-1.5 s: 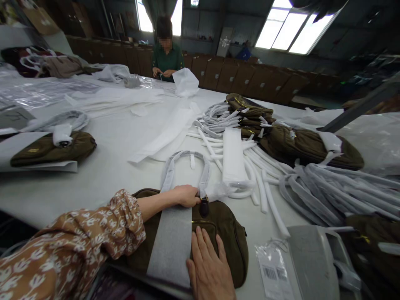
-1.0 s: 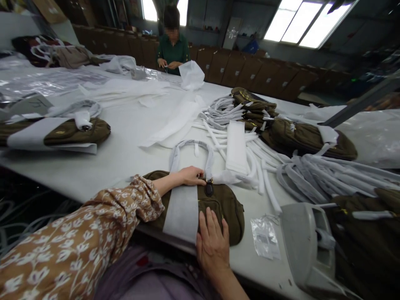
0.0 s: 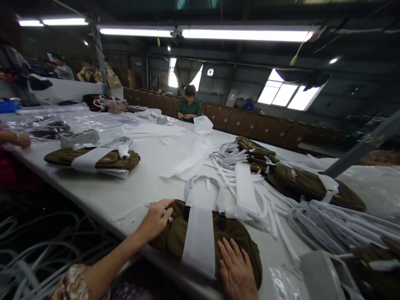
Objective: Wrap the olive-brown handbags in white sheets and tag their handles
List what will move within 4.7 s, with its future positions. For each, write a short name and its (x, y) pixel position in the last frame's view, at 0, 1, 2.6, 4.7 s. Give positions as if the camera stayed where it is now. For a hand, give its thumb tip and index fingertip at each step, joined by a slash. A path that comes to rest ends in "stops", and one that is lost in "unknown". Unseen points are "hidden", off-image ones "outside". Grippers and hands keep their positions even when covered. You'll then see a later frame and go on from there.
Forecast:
olive-brown handbag: (205, 242) (204, 247) (191, 244) (201, 241)
barcode tag in clear sleeve: (286, 283) (286, 283) outside hidden
left hand: (171, 207)/(174, 201) (195, 204)/(185, 206) unknown
right hand: (222, 261)/(218, 242) (190, 264)/(192, 242) (289, 280)/(283, 276) (218, 245)/(217, 254)

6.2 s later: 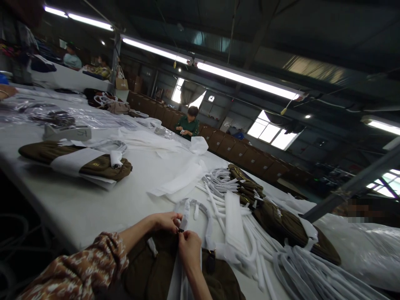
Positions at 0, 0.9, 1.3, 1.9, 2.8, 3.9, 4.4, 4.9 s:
barcode tag in clear sleeve: (186, 287) (185, 267) (189, 275) (187, 276) (185, 269) (187, 228) (186, 222) (182, 225)
left hand: (178, 235)/(185, 228) (176, 221)/(178, 212) (184, 225)/(183, 215) (180, 228)/(179, 230) (177, 243)/(174, 240) (171, 212)/(167, 218) (179, 213)/(174, 219) (181, 220)/(175, 225)
right hand: (182, 232)/(178, 240) (178, 227)/(178, 228) (180, 229)/(178, 233) (179, 231)/(178, 235) (180, 233)/(181, 238) (190, 224)/(185, 222) (177, 224)/(174, 229) (183, 222)/(180, 228)

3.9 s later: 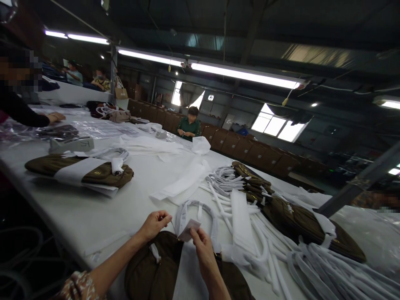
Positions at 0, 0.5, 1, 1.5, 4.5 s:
olive-brown handbag: (186, 271) (186, 271) (186, 271) (186, 271) (184, 287)
barcode tag in clear sleeve: (189, 231) (187, 225) (183, 228) (184, 228) (150, 265)
left hand: (172, 216)/(168, 222) (179, 216)/(176, 222) (182, 224)/(177, 229) (176, 222)/(176, 229) unknown
right hand: (191, 226)/(187, 225) (178, 228)/(176, 232) (184, 225)/(182, 232) (189, 226)/(190, 238) outside

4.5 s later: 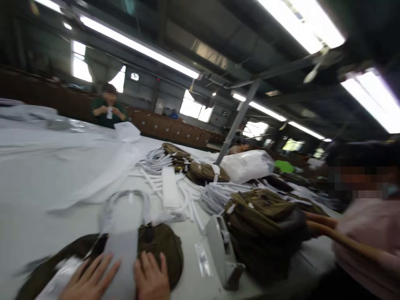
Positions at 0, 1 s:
right hand: (133, 287)/(140, 260) (125, 295)/(138, 260)

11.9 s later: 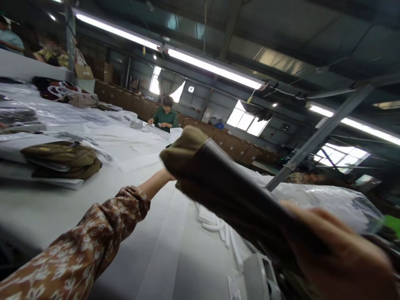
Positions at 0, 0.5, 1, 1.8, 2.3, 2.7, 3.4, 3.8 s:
olive-brown handbag with dark base: (234, 192) (155, 248) (156, 266) (155, 253) (162, 243) (159, 239) stops
long white wrapping sheet: (166, 250) (166, 250) (166, 250) outside outside outside outside outside

